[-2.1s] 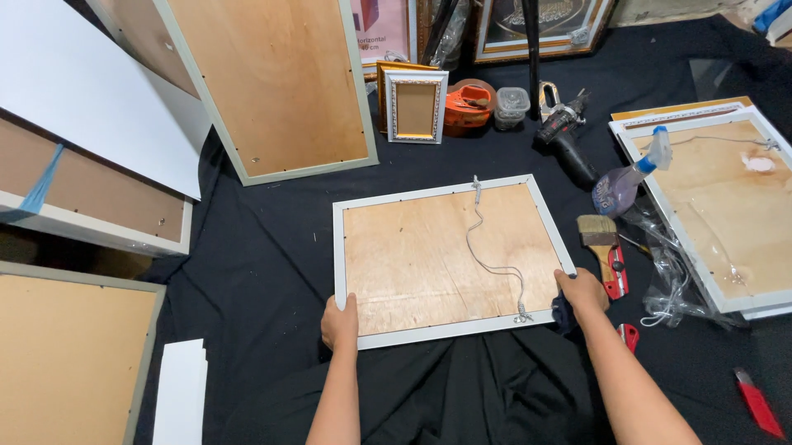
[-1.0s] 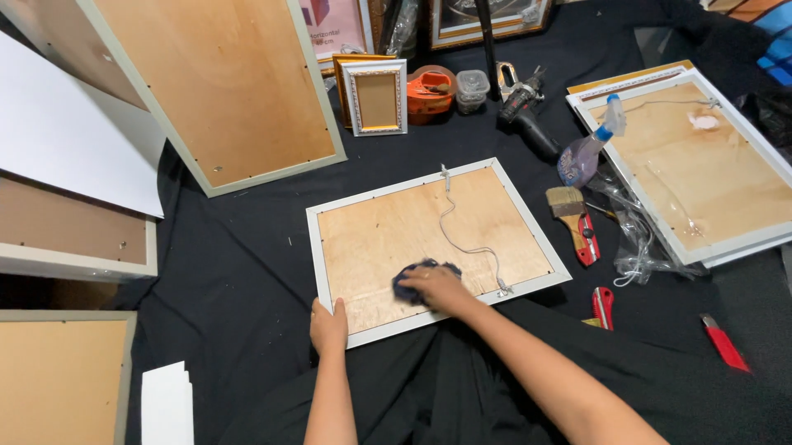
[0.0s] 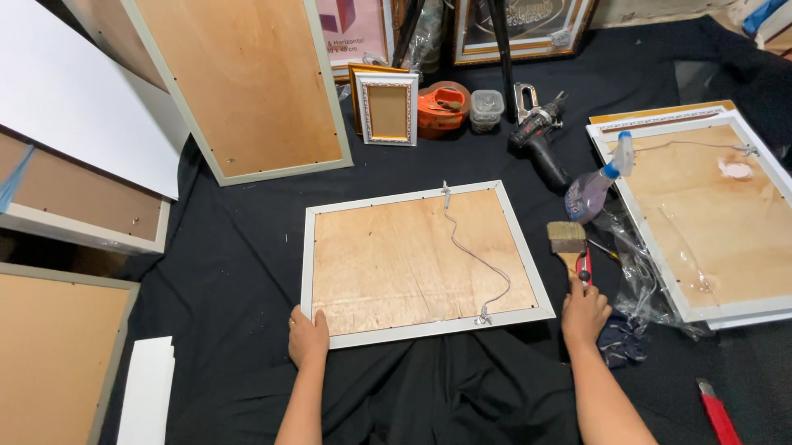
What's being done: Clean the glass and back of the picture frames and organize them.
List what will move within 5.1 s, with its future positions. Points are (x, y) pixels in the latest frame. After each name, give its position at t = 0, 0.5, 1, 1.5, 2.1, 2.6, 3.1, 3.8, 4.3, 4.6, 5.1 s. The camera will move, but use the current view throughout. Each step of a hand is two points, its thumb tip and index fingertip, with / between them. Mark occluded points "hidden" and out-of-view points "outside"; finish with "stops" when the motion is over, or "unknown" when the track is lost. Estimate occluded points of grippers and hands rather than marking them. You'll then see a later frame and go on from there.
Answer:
wooden paintbrush with red handle tip: (569, 250) (563, 315) (476, 287) (360, 256) (418, 205) (396, 191) (513, 138) (522, 246) (441, 288) (292, 321) (310, 250)
left hand: (317, 311)/(297, 307) (315, 311)/(303, 311) (290, 289)/(295, 299) (266, 292)/(300, 301) (287, 270)/(297, 278) (290, 266)/(300, 274) (296, 268)/(303, 272) (301, 272)/(299, 275) (278, 276)/(293, 284) (253, 280)/(281, 281) (267, 273)/(287, 276)
right hand: (569, 297)/(573, 277) (578, 275)/(591, 283) (479, 269)/(488, 263) (370, 232)/(376, 235) (418, 207)/(420, 203) (409, 171)/(415, 173) (518, 147)/(524, 147) (535, 234)/(539, 237) (440, 284)/(451, 285) (294, 301)/(302, 300) (314, 218)/(320, 220)

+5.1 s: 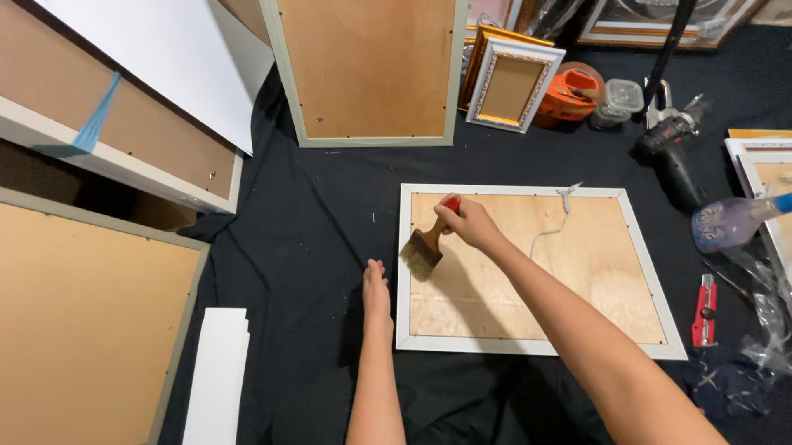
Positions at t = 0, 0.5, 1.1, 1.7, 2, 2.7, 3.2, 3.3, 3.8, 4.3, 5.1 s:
wooden paintbrush with red handle tip: (428, 244) (447, 188) (585, 212) (558, 274) (674, 317) (573, 336) (729, 329) (698, 327) (605, 338) (666, 337) (643, 235)
left hand: (369, 260)/(380, 263) (379, 260)/(386, 266) (386, 260)/(391, 268) (381, 271)/(391, 273) (390, 278)/(395, 276) (414, 294)/(394, 286) (413, 303)/(385, 288) (416, 306)/(388, 287) (593, 349)/(604, 302) (681, 321)/(674, 307) (625, 251)/(660, 237)
right hand: (435, 208)/(436, 210) (455, 169)/(459, 169) (583, 218)/(589, 210) (585, 253)/(583, 259) (679, 293)/(679, 292) (607, 311)/(604, 310) (757, 316)/(757, 320) (737, 313)/(736, 313) (605, 345)/(605, 325) (672, 325)/(664, 320) (665, 311)/(637, 315)

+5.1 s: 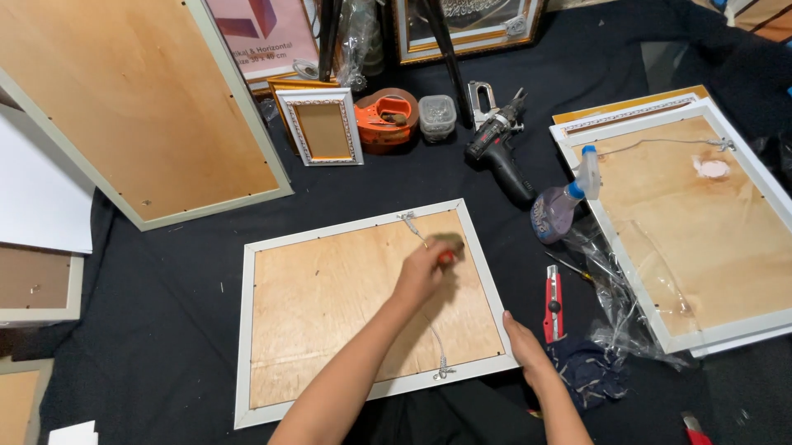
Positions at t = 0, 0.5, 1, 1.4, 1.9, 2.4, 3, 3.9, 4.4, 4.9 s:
wooden paintbrush with red handle tip: (448, 250) (393, 251) (374, 304) (341, 251) (320, 327) (299, 239) (220, 404) (202, 414) (192, 343) (217, 356)
left hand: (439, 268)/(460, 249) (392, 236)/(389, 235) (373, 307)/(376, 305) (338, 239)/(337, 237) (316, 327)/(320, 325) (299, 237)/(301, 234) (227, 389)/(228, 389) (199, 412)/(201, 414) (172, 360)/(174, 354) (252, 365)/(266, 374)
right hand: (505, 313)/(491, 320) (500, 311)/(490, 319) (499, 312)/(491, 318) (506, 312)/(500, 322) (506, 311)/(503, 323) (509, 313)/(509, 328) (508, 314)/(511, 329) (513, 318)/(517, 334) (502, 344)/(517, 329) (507, 343)/(525, 335)

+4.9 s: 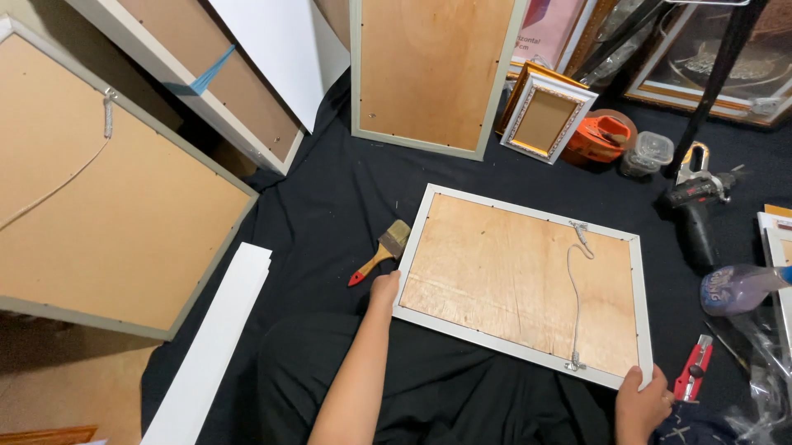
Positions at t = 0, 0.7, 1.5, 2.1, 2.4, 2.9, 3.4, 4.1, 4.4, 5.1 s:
white picture frame with plywood back and hanging cord: (522, 278) (527, 278) (533, 274) (550, 244) (548, 239) (548, 236) (514, 221) hidden hidden (420, 211)
left hand: (397, 271)/(396, 285) (405, 273)/(395, 280) (404, 275)/(396, 280) (421, 289)/(404, 290) (422, 293)/(404, 294) (420, 294)/(406, 295) (414, 278)/(401, 286) (355, 211)/(304, 197) (323, 180)/(275, 130) (273, 202)/(276, 193)
right hand: (642, 367)/(658, 371) (635, 341)/(635, 345) (649, 336)/(676, 348) (690, 294)/(738, 298) (688, 284)/(738, 285) (684, 279)/(736, 277) (621, 240)/(675, 214) unknown

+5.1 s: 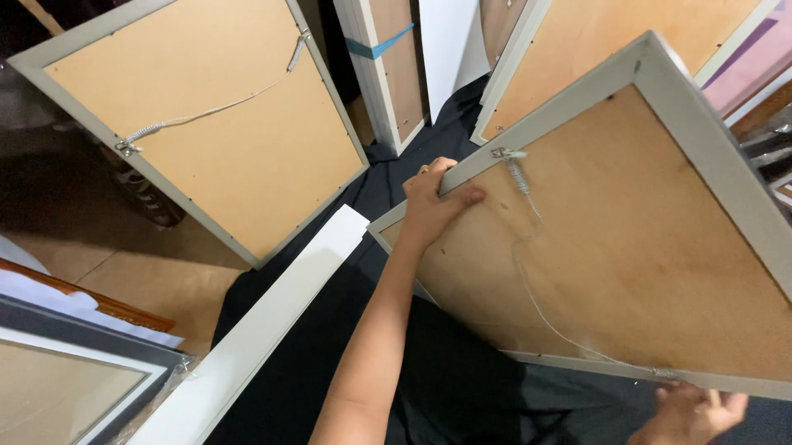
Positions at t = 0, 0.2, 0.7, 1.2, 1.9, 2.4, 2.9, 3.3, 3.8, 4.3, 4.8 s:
white picture frame with plywood back and hanging cord: (594, 241) (596, 246) (454, 139) (306, 131) (241, 103) (230, 106) (260, 122) (260, 122) (260, 122) (260, 122) hidden
left hand: (483, 188)/(468, 179) (482, 196)/(471, 182) (311, 179)/(296, 179) (237, 195)/(200, 195) (213, 164)/(198, 174) (208, 175)/(186, 185) (379, 192)/(335, 181) (570, 388)/(563, 352) (584, 395)/(576, 391) (573, 385)/(559, 387) (567, 374)/(557, 374)
right hand: (729, 392)/(722, 363) (625, 346)/(669, 364) (525, 187)/(565, 172) (366, 87)/(386, 59) (345, 119)/(356, 87) (423, 253)/(419, 244) (554, 333)/(551, 324) (615, 404)/(620, 395) (638, 419)/(640, 434) outside outside

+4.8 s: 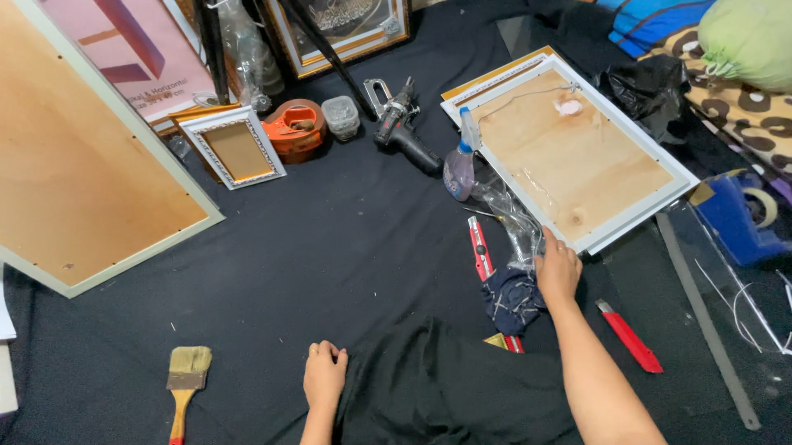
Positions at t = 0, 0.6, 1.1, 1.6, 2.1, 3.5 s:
crumpled clear plastic wrap: (522, 229) (721, 255) (714, 319) stops
white picture frame with stained back and torn paper patch: (569, 155) (569, 155) (569, 155) (575, 155) (577, 156) (423, 122)
left hand: (342, 349)/(336, 360) (347, 339)/(340, 342) (449, 341)/(440, 328) (447, 336)/(437, 326) (449, 337)/(439, 326) (376, 298)/(384, 288)
right hand: (534, 257)/(548, 228) (744, 289)/(753, 277) (593, 249)/(590, 249) (585, 234)/(579, 243) (588, 224)/(580, 222) (538, 234)/(534, 220)

